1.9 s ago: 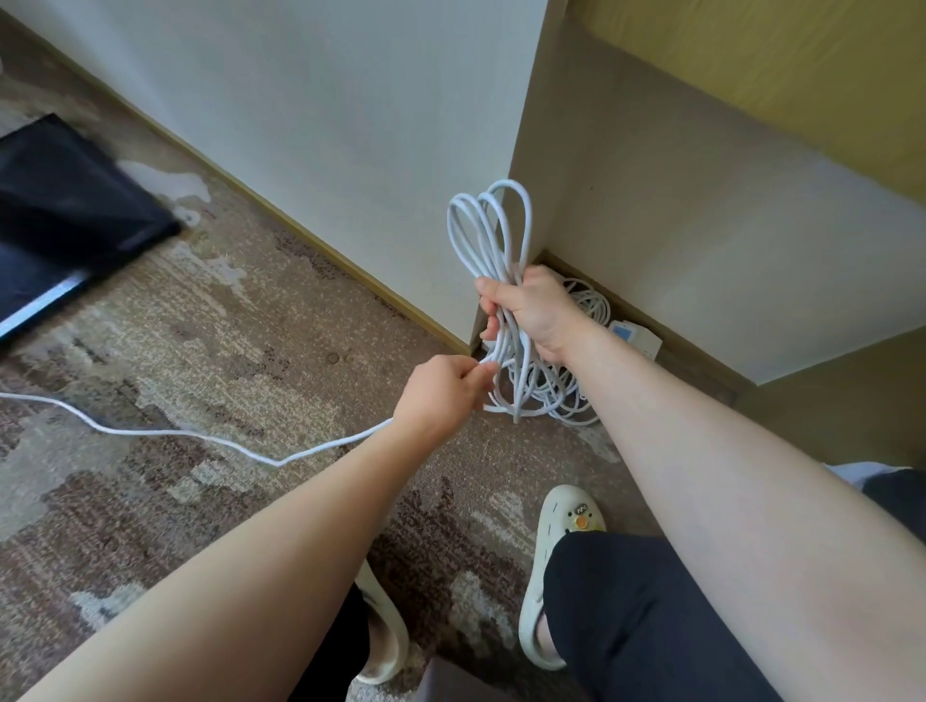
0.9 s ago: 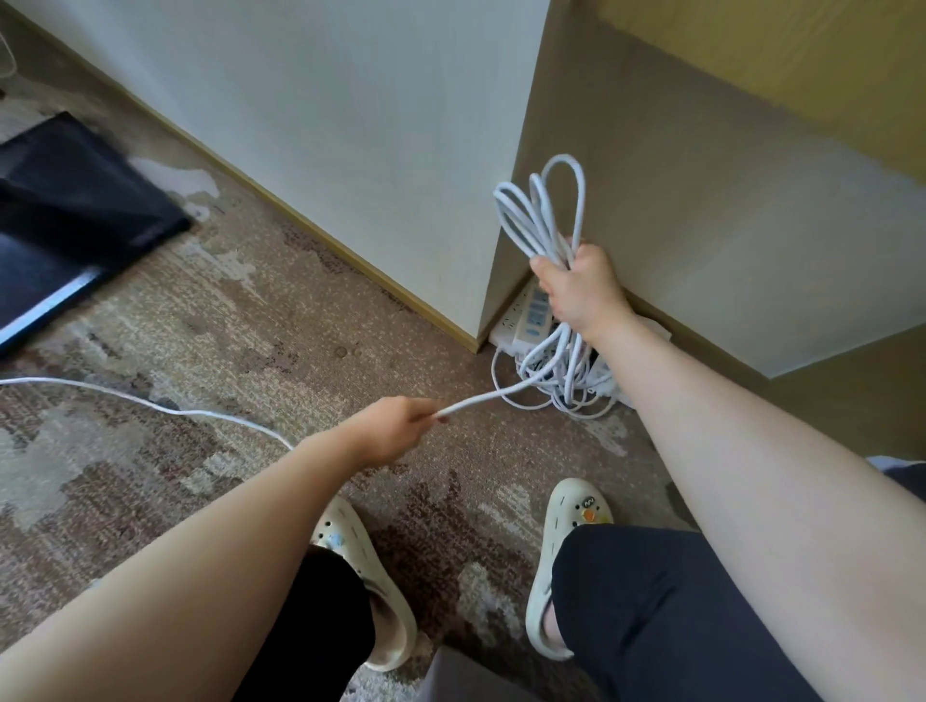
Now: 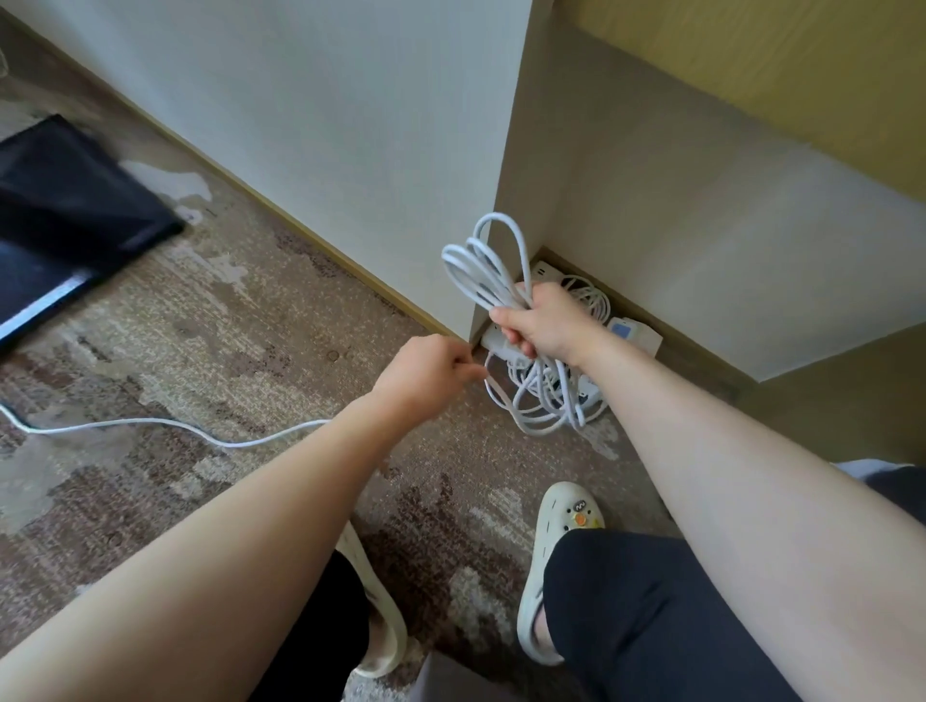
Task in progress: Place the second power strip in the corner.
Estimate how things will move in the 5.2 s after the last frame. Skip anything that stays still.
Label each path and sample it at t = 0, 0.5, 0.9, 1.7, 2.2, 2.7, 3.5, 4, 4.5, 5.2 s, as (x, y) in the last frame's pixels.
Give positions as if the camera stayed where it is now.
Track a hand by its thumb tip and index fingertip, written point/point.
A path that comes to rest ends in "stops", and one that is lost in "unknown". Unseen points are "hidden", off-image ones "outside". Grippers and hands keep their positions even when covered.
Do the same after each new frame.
coiled white power cord: (524, 318) (510, 334) (510, 333) (538, 324) (554, 310) (548, 305) (508, 302) (515, 290) (549, 285) (553, 293)
left hand: (482, 367)/(469, 382) (493, 342)/(472, 347) (483, 326)/(461, 329) (411, 318)/(409, 335) (387, 340)/(398, 338) (424, 332)/(446, 325) (474, 326)/(482, 342) (493, 372)/(491, 398) (431, 389)/(430, 407) (394, 417)/(402, 433)
right hand: (494, 312)/(500, 323) (479, 324)/(479, 329) (479, 318)/(481, 333) (486, 300)/(503, 327) (512, 276)/(524, 299) (516, 284)/(519, 292) (472, 285)/(474, 306) (490, 290)/(490, 310) (522, 275)/(531, 286) (529, 290)/(535, 296)

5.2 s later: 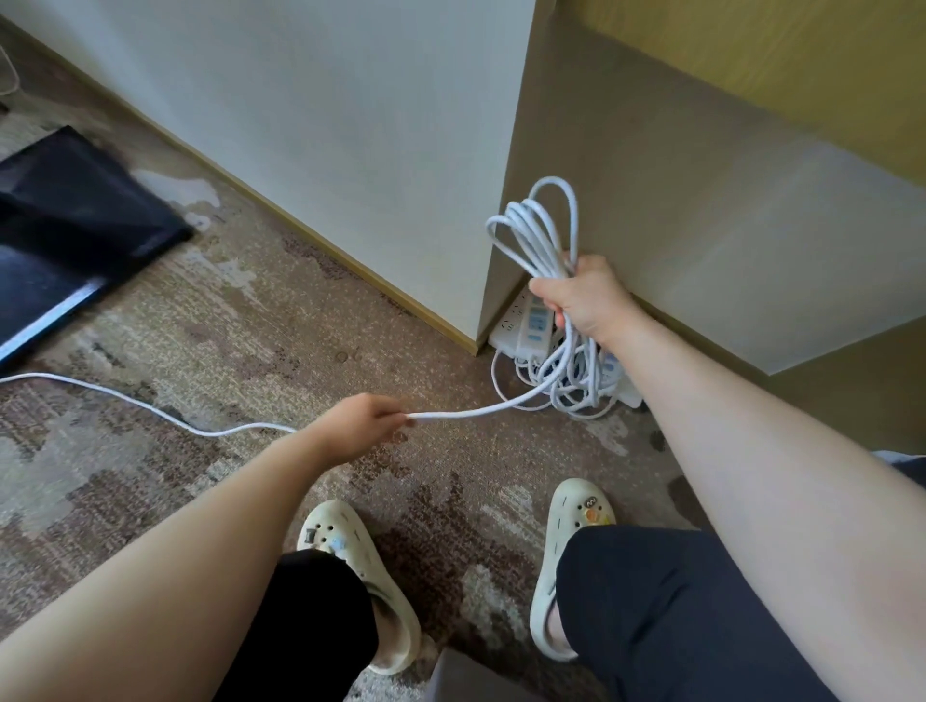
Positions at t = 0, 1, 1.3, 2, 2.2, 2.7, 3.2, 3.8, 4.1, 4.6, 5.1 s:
coiled white power cord: (560, 290) (524, 328) (521, 331) (514, 338) (514, 345) (519, 346) (513, 322) (517, 335) (552, 323) (544, 321) (542, 320)
left hand: (405, 416)/(413, 431) (497, 352)/(495, 366) (495, 335)/(479, 343) (468, 306)/(424, 297) (463, 307)/(420, 277) (492, 296)/(438, 250) (463, 274)/(441, 292) (448, 273)/(442, 295) (419, 340)/(422, 351) (417, 292)/(437, 318) (348, 337)/(358, 337)
right hand: (535, 287)/(542, 293) (491, 326)/(496, 335) (485, 323)/(488, 330) (462, 316)/(476, 333) (478, 352)/(481, 342) (488, 362)/(491, 353) (494, 338)/(495, 300) (475, 331)/(490, 328) (509, 302)/(523, 304) (504, 290)/(522, 299) (502, 290)/(525, 303)

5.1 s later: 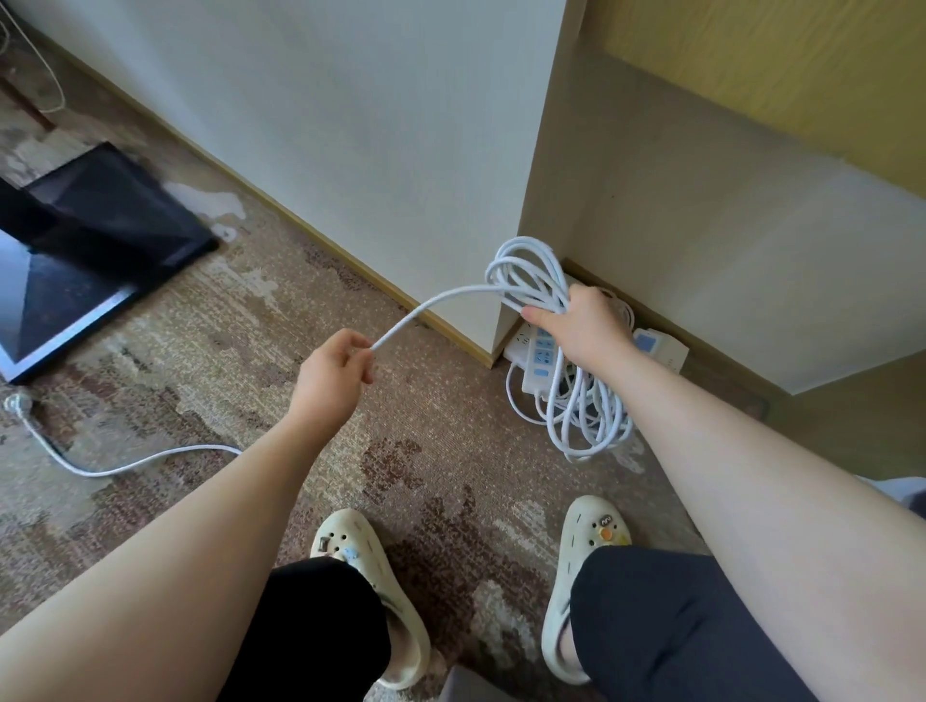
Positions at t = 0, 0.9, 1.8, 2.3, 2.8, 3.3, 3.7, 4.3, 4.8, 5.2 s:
coiled white power cord: (560, 336) (537, 336) (549, 315) (535, 317) (555, 312) (539, 330) (529, 338) (520, 354) (544, 343) (545, 352)
left hand: (368, 349)/(377, 349) (524, 353)/(524, 365) (406, 423)/(424, 424) (398, 413)/(413, 419) (357, 419)/(360, 428) (485, 406)/(489, 409) (502, 383)/(506, 377) (490, 348)/(468, 343) (467, 340)/(452, 339) (444, 316)/(441, 333)
right hand: (520, 306)/(542, 318) (500, 327)/(511, 322) (520, 298)/(531, 292) (501, 303)/(504, 285) (525, 286)/(525, 285) (501, 315)/(506, 298) (495, 325)/(505, 314) (511, 354)/(493, 344) (525, 352)/(522, 330) (512, 347)/(517, 334)

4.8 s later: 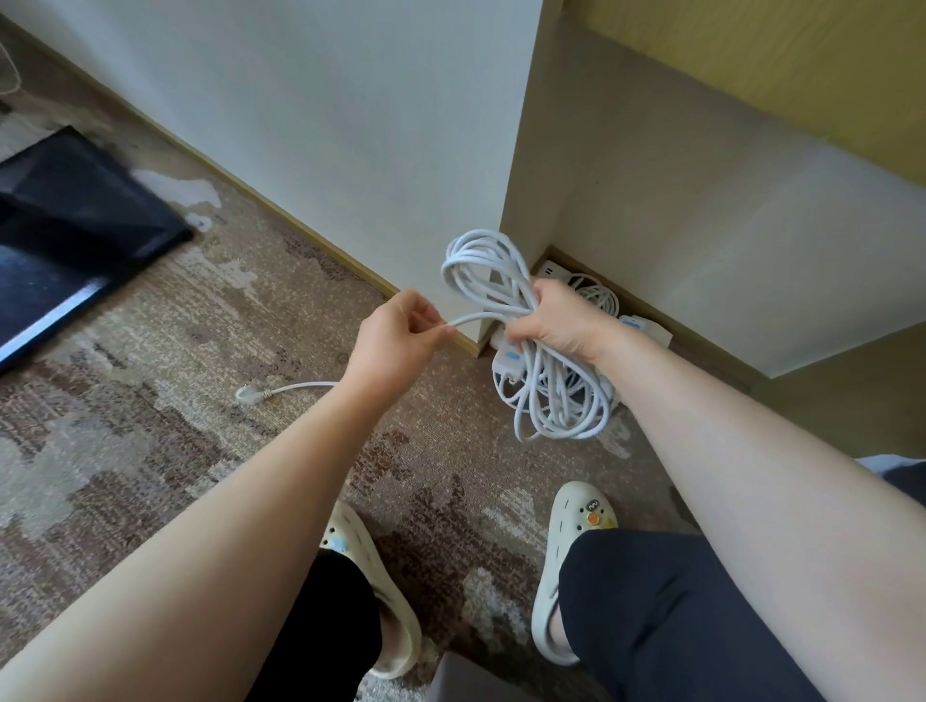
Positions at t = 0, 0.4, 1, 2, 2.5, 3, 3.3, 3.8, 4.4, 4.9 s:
coiled white power cord: (530, 330) (531, 339) (559, 316) (523, 326) (503, 326) (493, 337) (514, 328) (534, 297) (529, 302) (556, 307)
left hand: (452, 329)/(437, 328) (428, 304)/(425, 322) (359, 319)/(370, 316) (424, 330)/(438, 344) (455, 303)/(462, 329) (483, 299)/(466, 314) (453, 343)/(446, 354) (483, 382)/(481, 393) (442, 417)/(438, 434) (355, 414)/(369, 424)
right hand: (511, 340)/(508, 318) (498, 335)/(502, 322) (533, 306)/(545, 300) (505, 314)/(516, 314) (478, 324)/(483, 304) (465, 346)/(458, 318) (494, 332)/(496, 320) (512, 302)/(514, 286) (499, 295)/(505, 281) (552, 289)/(545, 254)

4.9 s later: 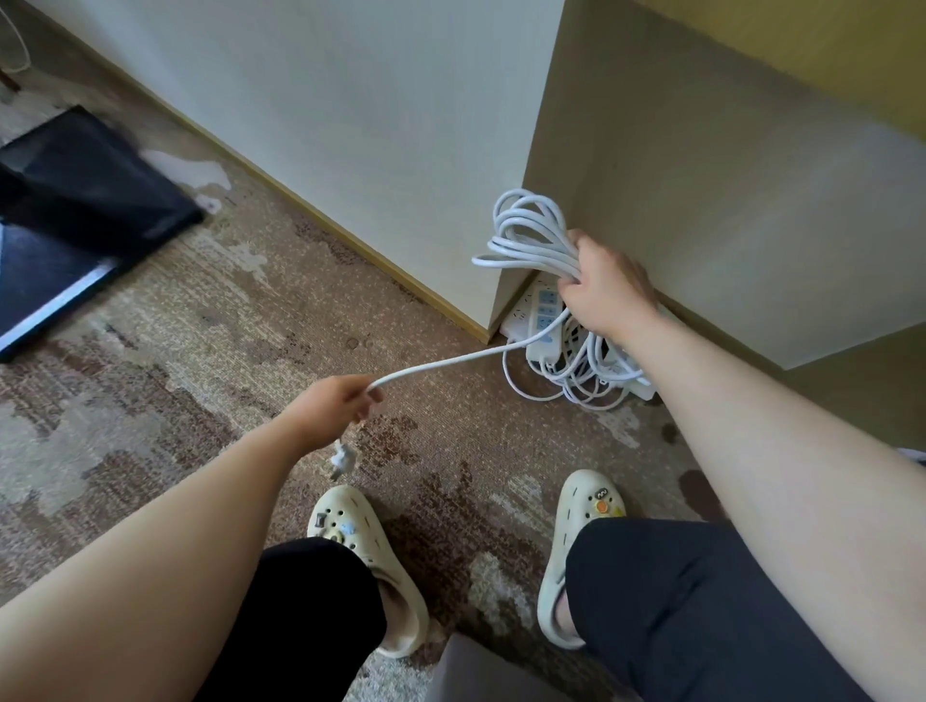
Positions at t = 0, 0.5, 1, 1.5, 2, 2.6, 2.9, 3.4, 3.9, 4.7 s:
coiled white power cord: (572, 292) (545, 305) (547, 315) (573, 338) (575, 333) (569, 329) (573, 326) (558, 337) (507, 332) (503, 335)
white power strip with blue sockets: (544, 318) (544, 318) (544, 318) (544, 318) (544, 318) (544, 318) (544, 318) (544, 318) (544, 318) (578, 251)
left hand: (367, 397)/(380, 408) (501, 389)/(510, 379) (463, 341)/(494, 324) (490, 356)/(502, 319) (552, 337)/(568, 304) (589, 310)/(587, 305) (592, 312)/(587, 317) (578, 333)/(576, 331) (522, 330)/(508, 325) (517, 334)/(509, 330)
right hand: (568, 274)/(562, 238) (510, 304)/(511, 279) (516, 306)/(521, 295) (541, 318)/(549, 309) (560, 312)/(553, 315) (604, 268)/(554, 276) (616, 267)/(564, 275) (606, 306)/(579, 313) (571, 344)/(565, 336) (559, 318)/(562, 317)

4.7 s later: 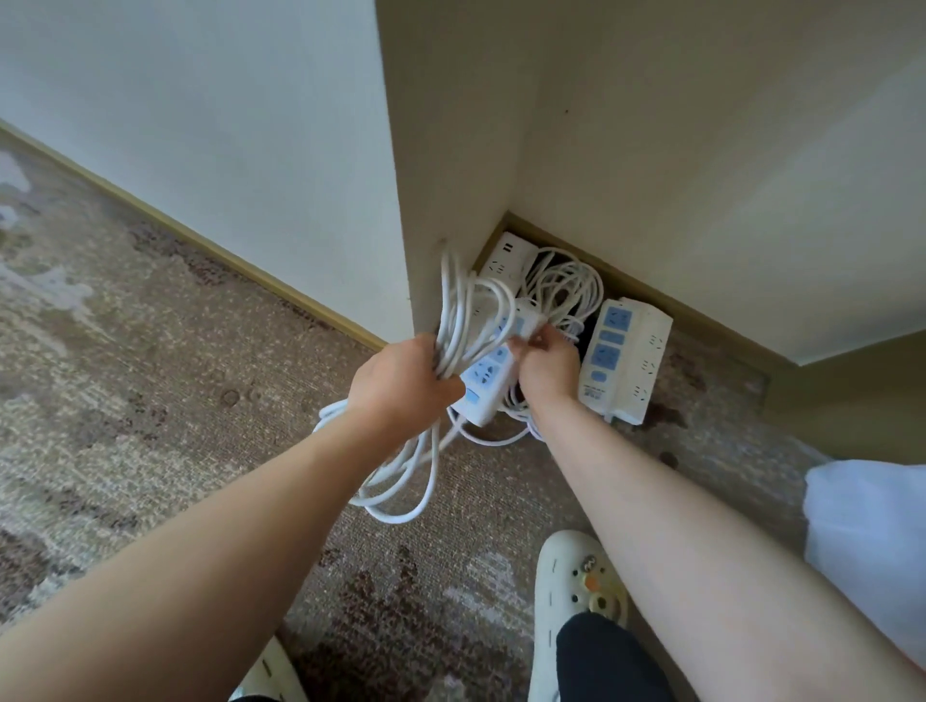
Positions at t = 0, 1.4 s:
coiled white power cord: (427, 384) (515, 338)
white power strip with blue sockets: (496, 365) (591, 339)
left hand: (448, 378)/(435, 376) (503, 326)/(518, 283)
right hand: (511, 336)/(514, 335) (584, 369)/(603, 330)

